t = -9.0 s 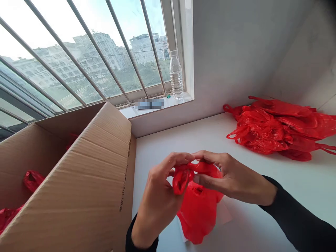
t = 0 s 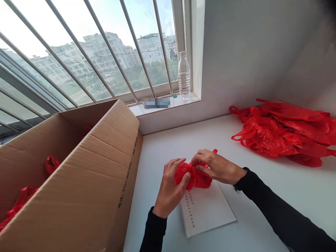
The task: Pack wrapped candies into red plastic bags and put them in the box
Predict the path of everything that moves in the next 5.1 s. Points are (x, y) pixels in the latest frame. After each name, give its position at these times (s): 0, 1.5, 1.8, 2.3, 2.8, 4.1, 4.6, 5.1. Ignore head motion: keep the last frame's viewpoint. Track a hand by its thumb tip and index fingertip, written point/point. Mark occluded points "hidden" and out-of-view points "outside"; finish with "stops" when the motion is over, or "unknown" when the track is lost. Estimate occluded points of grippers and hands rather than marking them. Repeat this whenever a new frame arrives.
red plastic bag of candies: (194, 176) (194, 170) (194, 171) (193, 168) (191, 167) (192, 178) (186, 171) (187, 172)
left hand: (188, 174)/(187, 163) (179, 161)/(181, 163) (186, 162)/(187, 150) (182, 156)/(178, 153) (167, 156)/(167, 155) (170, 157)/(172, 167) (172, 159)/(168, 148) (181, 161)/(175, 148)
right hand: (199, 166)/(193, 169) (207, 156)/(202, 156) (200, 163)/(198, 154) (207, 157)/(208, 151) (217, 144)/(220, 140) (222, 234)/(213, 224) unknown

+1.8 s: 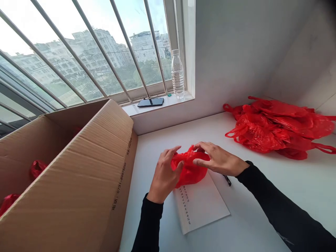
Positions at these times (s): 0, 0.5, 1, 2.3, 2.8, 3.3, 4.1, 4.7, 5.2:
red plastic bag of candies: (189, 168) (187, 165) (185, 164) (186, 174) (180, 168) (181, 169) (189, 179) (192, 179) (187, 179)
left hand: (181, 160)/(182, 148) (176, 153)/(173, 150) (160, 154)/(160, 153) (163, 155)/(165, 165) (166, 156)/(162, 146) (174, 158)/(169, 146) (182, 164)/(178, 155) (183, 166)/(177, 154) (177, 165)/(171, 153)
right hand: (195, 160)/(193, 151) (201, 153)/(202, 148) (211, 141)/(214, 136) (213, 228)/(204, 218) unknown

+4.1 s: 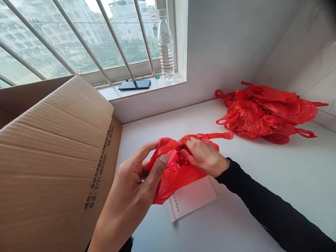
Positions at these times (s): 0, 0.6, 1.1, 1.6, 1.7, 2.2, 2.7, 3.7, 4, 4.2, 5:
left hand: (170, 155)/(165, 144) (171, 158)/(164, 144) (164, 157)/(157, 143) (162, 155)/(156, 139) (163, 156)/(156, 138) (165, 155)/(158, 140) (162, 155)/(155, 140) (157, 161)/(153, 141) (157, 162)/(154, 143) (157, 161)/(154, 142) (162, 161)/(157, 147)
right hand: (184, 149)/(184, 150) (192, 169)/(181, 165) (182, 156)/(178, 158) (183, 155)/(175, 149) (183, 155)/(176, 146) (178, 170)/(171, 165) (181, 173)/(175, 167) (179, 165)/(176, 159) (185, 176)/(180, 168) (187, 179)/(177, 173) (178, 161)/(177, 162)

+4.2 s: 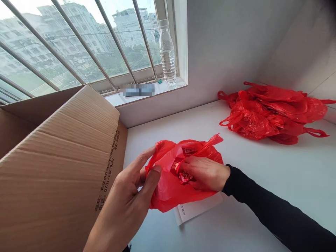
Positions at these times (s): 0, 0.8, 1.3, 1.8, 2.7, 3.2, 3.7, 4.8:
right hand: (192, 182)/(182, 175) (183, 163)/(182, 164) (187, 184)/(181, 172) (187, 164)/(179, 163) (197, 156)/(192, 153) (193, 175)/(179, 167) (186, 167)/(181, 168) (194, 161)/(191, 161)

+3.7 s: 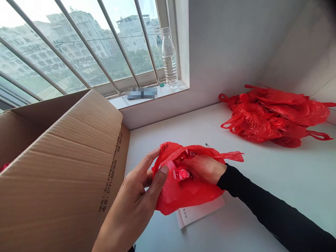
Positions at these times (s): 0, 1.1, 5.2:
right hand: (188, 169)/(183, 171) (196, 163)/(193, 163) (190, 182)/(189, 176)

